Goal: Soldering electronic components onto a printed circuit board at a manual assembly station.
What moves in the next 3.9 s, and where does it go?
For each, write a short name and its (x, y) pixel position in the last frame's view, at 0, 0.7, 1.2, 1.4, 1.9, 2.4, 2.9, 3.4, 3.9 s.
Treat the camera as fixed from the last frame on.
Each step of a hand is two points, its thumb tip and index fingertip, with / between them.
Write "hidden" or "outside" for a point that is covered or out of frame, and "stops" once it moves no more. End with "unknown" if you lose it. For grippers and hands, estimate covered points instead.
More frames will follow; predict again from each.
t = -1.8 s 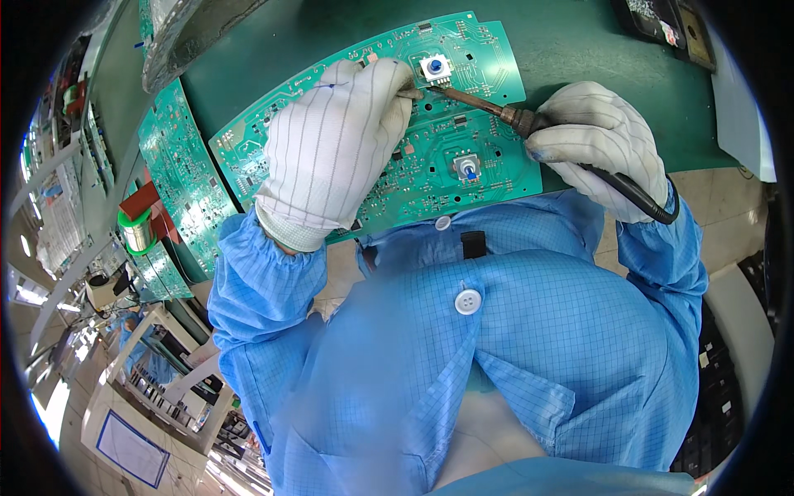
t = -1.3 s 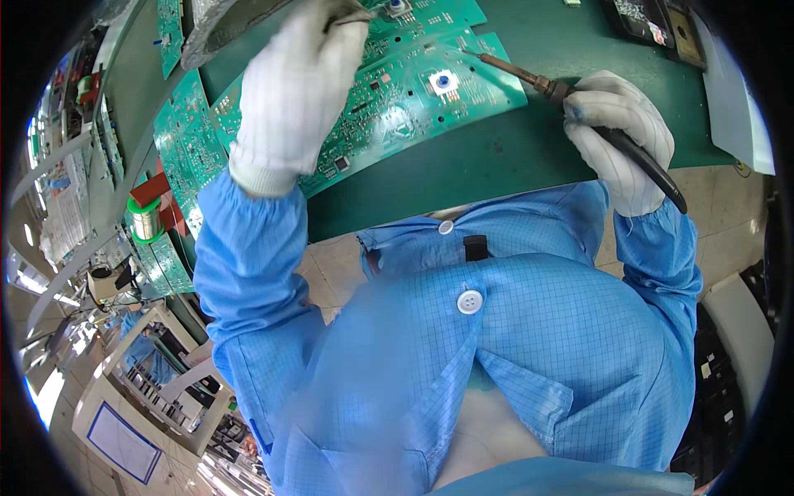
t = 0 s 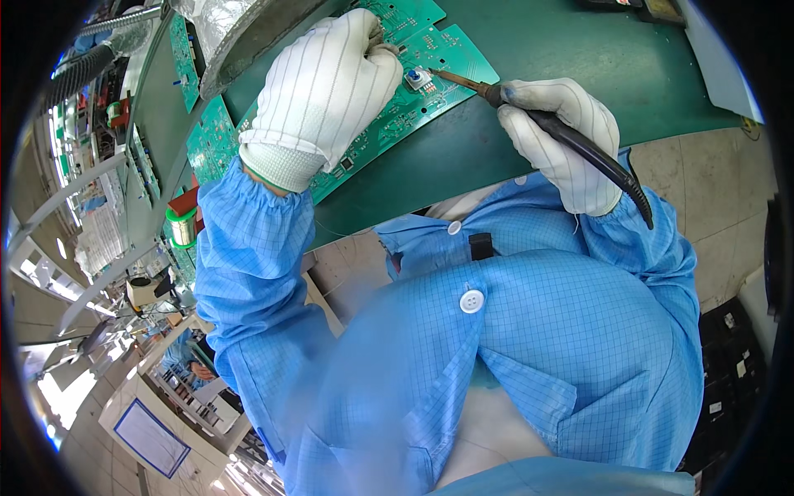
soldering iron with black handle: (525, 107) (531, 106) (533, 106) (536, 107) (548, 109) (559, 120) (477, 171) (474, 164) (482, 161)
strand of solder wire: (390, 45) (415, 42) (413, 44) (406, 39) (415, 44) (369, 49) (402, 90) (410, 88) (415, 89)
left hand: (379, 50)/(362, 44) (402, 54)/(394, 42) (401, 53)/(386, 42) (420, 74)/(389, 54) (444, 71)/(380, 63) (378, 76)/(373, 58) (382, 97)/(372, 93) (393, 96)/(379, 92) (396, 100)/(384, 95)
right hand: (505, 120)/(510, 95) (510, 118)/(513, 92) (514, 121)/(517, 94) (517, 123)/(520, 94) (527, 121)/(529, 97) (537, 124)/(543, 104) (470, 168)/(458, 148) (473, 171)/(451, 137) (478, 152)/(461, 137)

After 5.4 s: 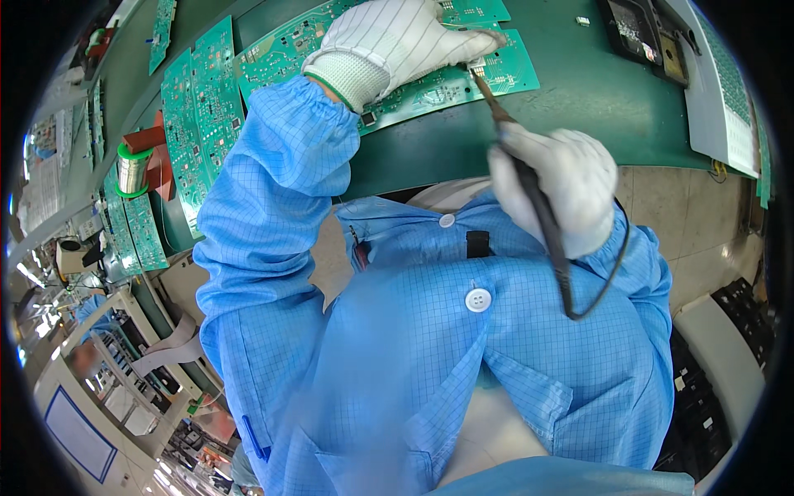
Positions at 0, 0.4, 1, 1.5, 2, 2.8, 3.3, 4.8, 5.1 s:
soldering iron with black handle: (519, 161) (580, 129) (576, 126) (579, 128) (574, 133) (569, 147) (570, 147) (553, 146) (549, 147)
green double circuit board with two blue knobs: (372, 57) (363, 79) stops
strand of solder wire: hidden (425, 52) (428, 107) stops
left hand: (485, 46)/(409, 47) (425, 75)/(415, 71) (409, 109)/(398, 107) (407, 104)/(400, 103) (410, 97)/(404, 93) (413, 102)/(407, 95) stops
right hand: (505, 146)/(514, 133) (560, 126)/(575, 113) (554, 127)/(570, 112) (573, 145)/(573, 125) (565, 152)/(566, 135) (556, 164)/(558, 151) (555, 169)/(553, 151) (544, 166)/(541, 149) (544, 165)/(535, 151)

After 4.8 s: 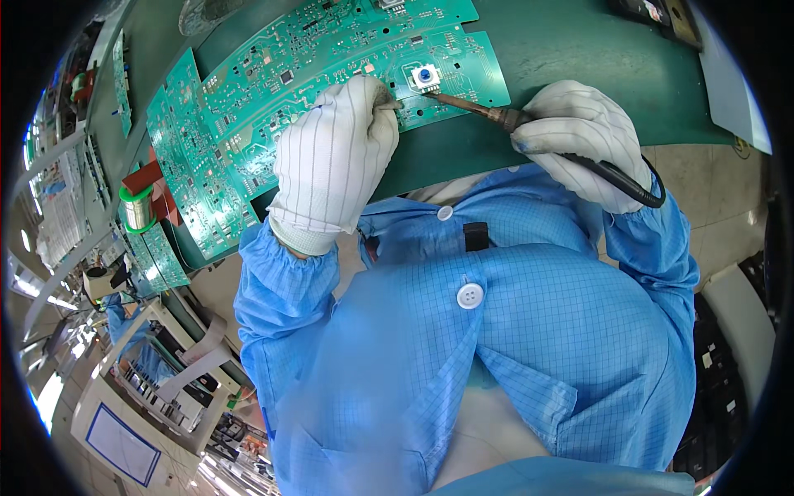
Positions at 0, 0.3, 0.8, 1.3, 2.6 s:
soldering iron with black handle: (540, 131) (534, 134) (539, 135) (594, 107) (643, 48)
green double circuit board with two blue knobs: (331, 91) (331, 91) (331, 91) (344, 87) (398, 66)
strand of solder wire: (402, 100) (403, 100) (408, 98) (421, 101) (239, 70)
left hand: (375, 106)/(373, 100) (379, 107)/(375, 98) (384, 106)/(376, 97) (406, 101)/(397, 96) (238, 78)/(231, 73)
right hand: (532, 154)/(523, 138) (532, 154)/(516, 141) (533, 157)/(524, 142) (590, 125)/(592, 104) (633, 56)/(638, 35)

